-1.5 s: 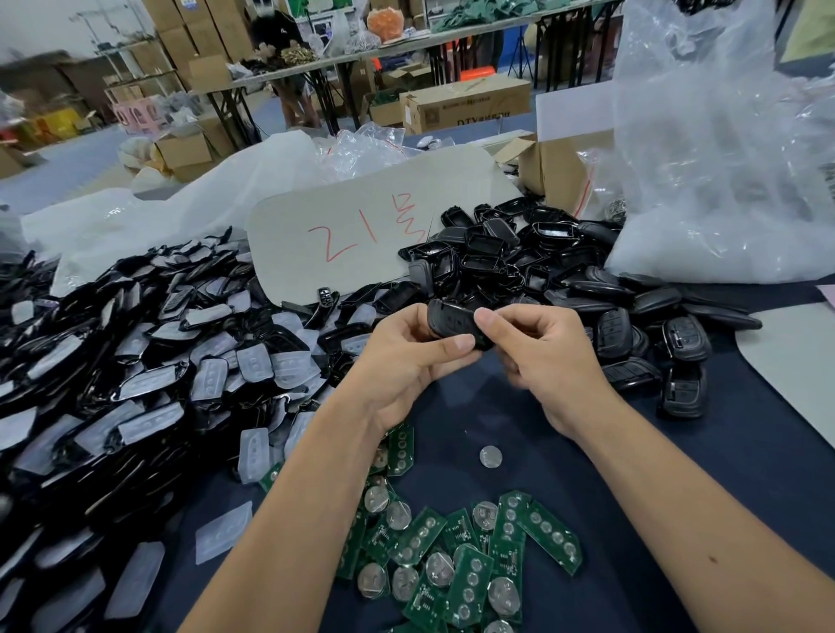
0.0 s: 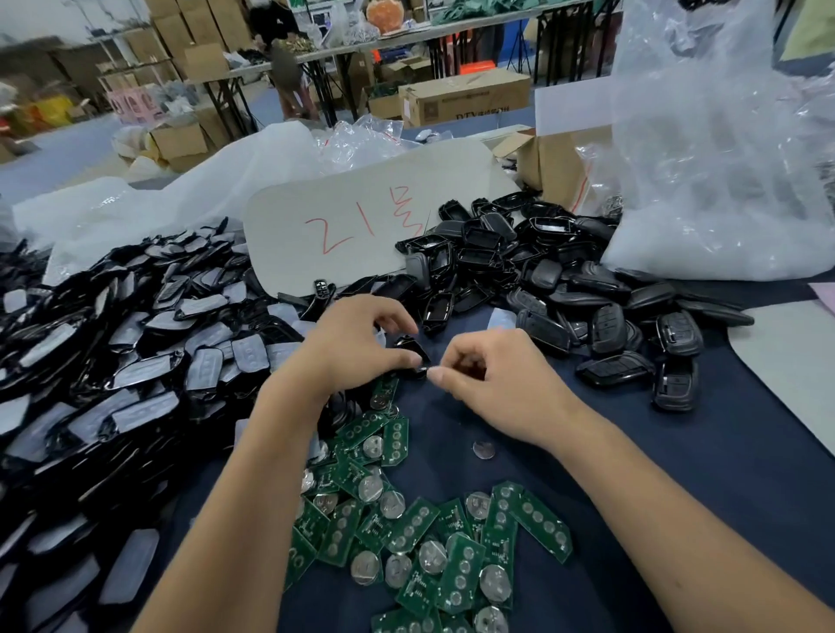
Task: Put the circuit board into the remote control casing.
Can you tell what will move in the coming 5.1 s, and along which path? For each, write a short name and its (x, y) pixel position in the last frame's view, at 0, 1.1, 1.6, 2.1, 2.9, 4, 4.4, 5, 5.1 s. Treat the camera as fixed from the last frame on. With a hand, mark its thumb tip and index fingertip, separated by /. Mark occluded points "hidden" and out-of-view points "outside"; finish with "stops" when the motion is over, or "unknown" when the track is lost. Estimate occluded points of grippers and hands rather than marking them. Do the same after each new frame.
black remote casing bottom half: (410, 354) (454, 333) (458, 344) (460, 346) (465, 348) (271, 338) (260, 324) (452, 381) (455, 380)
green circuit board: hidden (474, 304) (462, 341) (462, 343) (468, 342) (275, 338) (262, 324) (455, 381) (456, 379)
black remote cover with translucent button pad: hidden hidden hidden hidden hidden (298, 426) (301, 425) (481, 348) (475, 347)
left hand: (418, 359)/(416, 335) (437, 341)/(447, 329) (440, 351)/(455, 335) (439, 356)/(456, 338) (454, 357)/(455, 338) (263, 334)/(279, 319) (246, 322)/(262, 308) (449, 364)/(461, 347) (434, 333)/(446, 323)
right hand: (430, 373)/(447, 387) (485, 312)/(465, 285) (475, 327)/(472, 326) (479, 330)/(484, 335) (463, 344)/(486, 339) (300, 377)/(337, 395) (293, 386)/(323, 405) (482, 324)/(488, 342) (479, 318)/(485, 338)

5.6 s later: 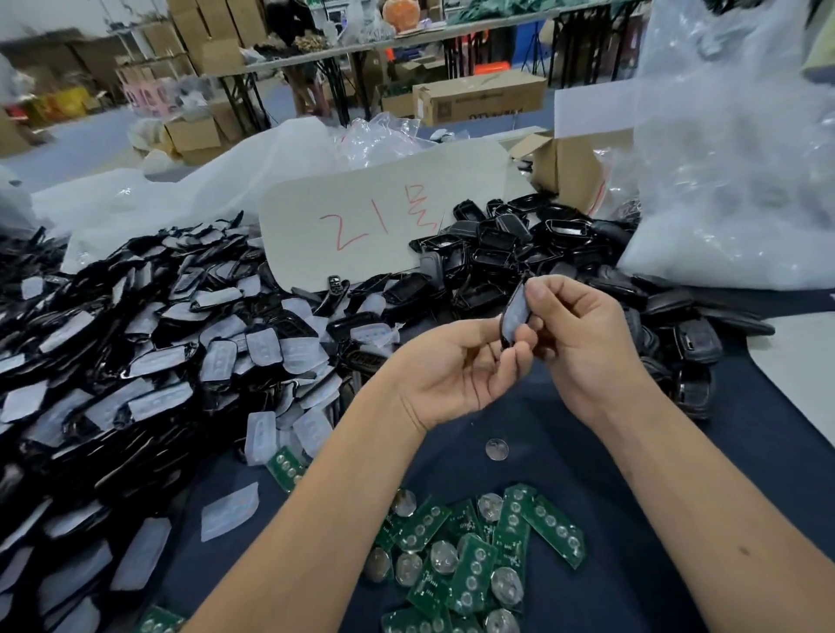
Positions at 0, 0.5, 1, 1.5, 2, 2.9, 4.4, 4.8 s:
black remote casing bottom half: (470, 380) (470, 380) (470, 380) (470, 380) (470, 380) (438, 327) (489, 325) (490, 320)
green circuit board: (470, 379) (470, 379) (470, 379) (470, 379) (470, 379) (438, 327) hidden hidden
black remote cover with translucent button pad: (515, 315) (499, 311) (498, 308) (503, 307) (508, 301) (494, 318) stops
left hand: (515, 327)/(544, 331) (481, 308)/(488, 318) (483, 311)/(492, 310) (487, 305)/(495, 323) (485, 317)/(480, 320) (436, 318)/(432, 317) (498, 348)/(497, 322) (500, 346)/(488, 325)
right hand: (527, 281)/(515, 307) (507, 313)/(506, 303) (512, 314)/(512, 288) (522, 308)/(519, 271) (499, 307)/(499, 295) (511, 305)/(488, 298) (487, 311)/(498, 315) (484, 310)/(497, 314)

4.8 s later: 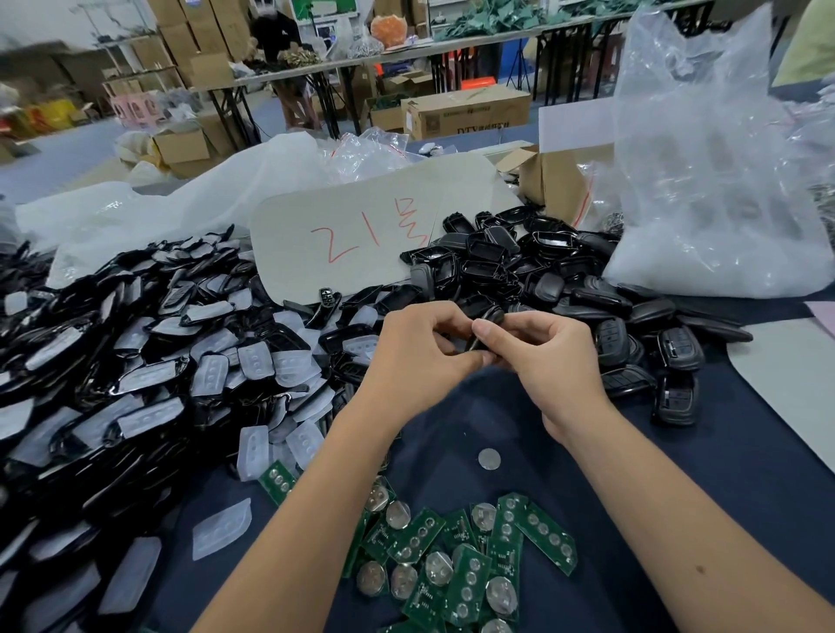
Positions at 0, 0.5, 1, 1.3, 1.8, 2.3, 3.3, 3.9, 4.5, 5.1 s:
black remote casing bottom half: (479, 332) (477, 334) (475, 335) (476, 338) (450, 369) (452, 369) (459, 370) (461, 365) (463, 338) (464, 335)
black remote cover with translucent button pad: (487, 326) (483, 329) (481, 331) (483, 333) (453, 373) (454, 372) (460, 367) (463, 361) (463, 333) (464, 330)
left hand: (489, 356)/(478, 336) (485, 362)/(489, 310) (490, 363)/(487, 301) (492, 362)/(496, 313) (452, 369)/(466, 359) (432, 323)/(452, 361) (441, 348)/(454, 361) (446, 356)/(452, 357) (455, 348)/(451, 328) (455, 342)/(454, 324)
right hand: (473, 322)/(486, 325) (472, 325)/(481, 332) (472, 329)/(481, 324) (473, 328)/(481, 326) (461, 394)/(445, 334) (459, 382)/(459, 355) (455, 385)/(461, 356) (457, 383)/(461, 352) (478, 335)/(474, 324) (476, 338)/(474, 325)

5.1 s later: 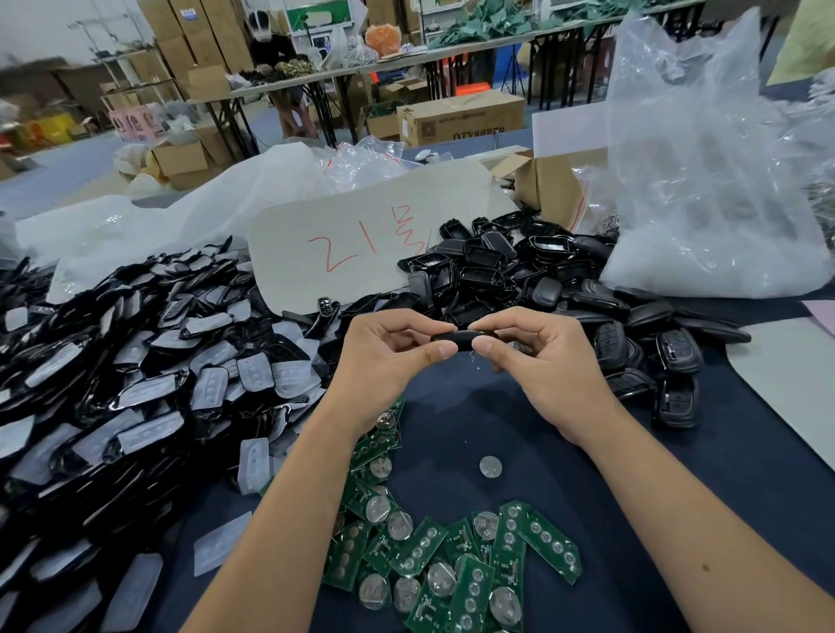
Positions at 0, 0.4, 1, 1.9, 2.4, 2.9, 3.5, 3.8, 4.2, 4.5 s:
black remote casing bottom half: (463, 342) (466, 344) (475, 339) (457, 344) (483, 323) (544, 287) stops
black remote cover with translucent button pad: (463, 337) (466, 340) (476, 335) (455, 340) (483, 321) (544, 284) stops
green circuit board: (391, 536) (391, 536) (391, 536) (391, 536) (391, 536) (391, 536) (402, 530) (407, 527) (442, 357) (483, 319)
left hand: (454, 349)/(452, 331) (454, 355)/(454, 337) (464, 366)/(455, 321) (472, 365)/(464, 337) (465, 334)/(456, 324) (442, 328)/(441, 323) (375, 353)/(379, 344) (436, 366)/(448, 341) (442, 373)/(419, 340) (432, 343)/(425, 339)
right hand: (475, 345)/(472, 332) (468, 350)/(474, 334) (469, 352)/(474, 314) (473, 324)/(484, 363) (504, 307)/(503, 350) (520, 315)/(508, 325) (389, 542)/(399, 482) (395, 559)/(401, 509) (447, 372)/(430, 345) (480, 330)/(483, 324)

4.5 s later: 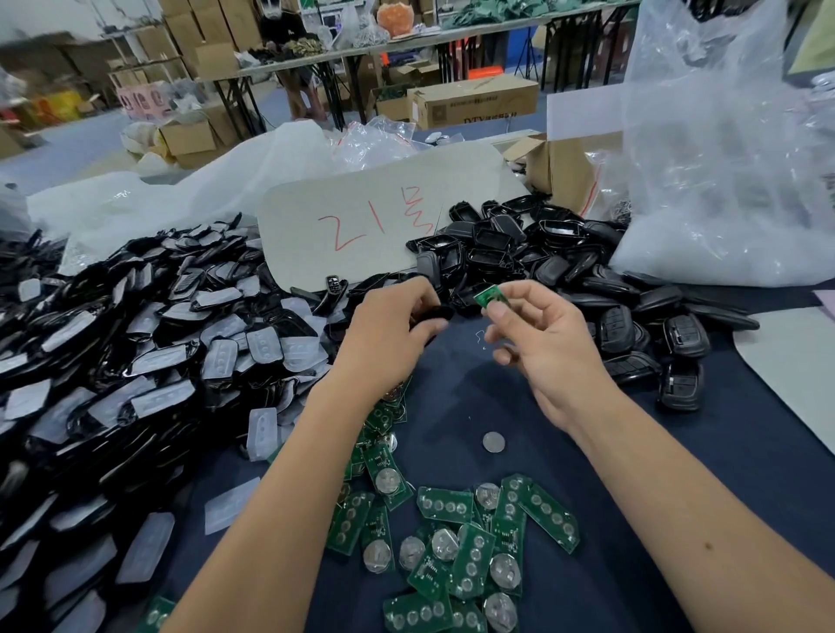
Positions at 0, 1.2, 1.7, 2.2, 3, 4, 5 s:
black remote casing bottom half: (433, 315) (469, 340) (468, 339) (466, 337) (334, 304) (372, 300) (467, 362)
green circuit board: (491, 299) (474, 337) (473, 337) (469, 336) (340, 307) (375, 305) (467, 362)
black remote cover with translucent button pad: hidden hidden hidden hidden hidden (457, 280) (478, 323)
left hand: (439, 322)/(432, 317) (449, 344)/(467, 339) (452, 340)/(470, 338) (462, 349)/(465, 337) (328, 304)/(333, 292) (375, 291)/(368, 282) (471, 328)/(467, 327)
right hand: (488, 309)/(491, 303) (481, 334)/(496, 334) (477, 333)/(491, 334) (471, 337)/(492, 331) (356, 324)/(363, 324) (454, 289)/(462, 317) (489, 326)/(480, 306)

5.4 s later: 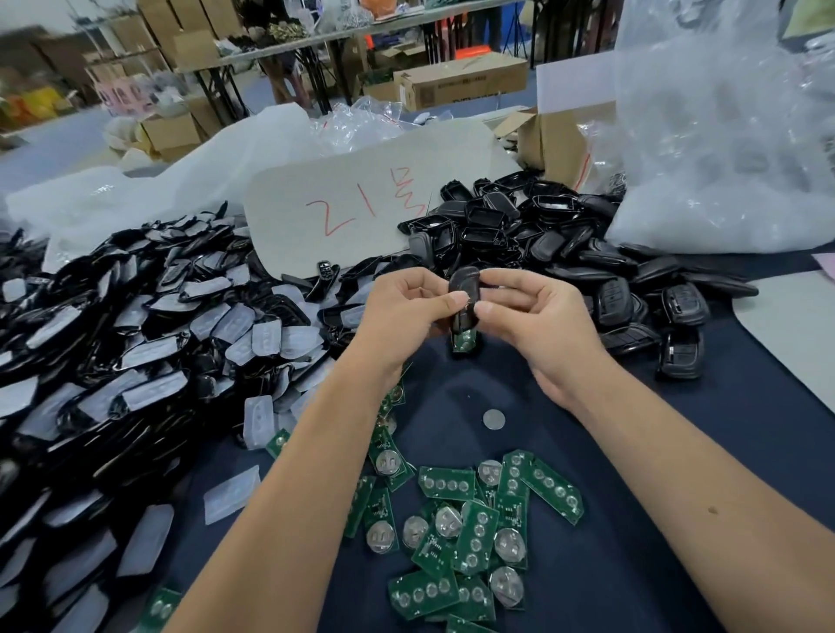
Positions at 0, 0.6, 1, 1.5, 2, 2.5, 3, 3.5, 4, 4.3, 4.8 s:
black remote casing bottom half: (463, 339) (468, 333) (446, 314) (444, 310) (446, 310) (462, 306) (480, 301) (470, 317) (474, 318) (472, 324) (478, 310)
green circuit board: (463, 339) (467, 330) (447, 315) (444, 310) (446, 310) (462, 302) hidden hidden hidden hidden hidden
black remote cover with translucent button pad: (463, 295) (509, 284) (483, 300) (481, 303) (481, 304) (481, 306) (487, 296) (473, 312) (474, 313) (472, 319) (478, 305)
left hand: (463, 301)/(456, 304) (476, 329)/(465, 312) (446, 310)/(439, 304) (445, 321)/(435, 298) (449, 319)/(436, 296) (465, 309)/(451, 309) (481, 332)/(484, 305) (460, 336)/(478, 320) (463, 337)/(457, 320) (459, 342)/(455, 321) (456, 324)/(453, 301)
right hand: (476, 312)/(480, 281) (503, 290)/(517, 250) (486, 303)/(485, 268) (482, 306)/(481, 271) (479, 310)/(481, 271) (475, 308)/(485, 272) (467, 311)/(490, 273) (474, 322)/(466, 298) (477, 327)/(474, 307) (471, 335)/(469, 312) (479, 322)/(481, 299)

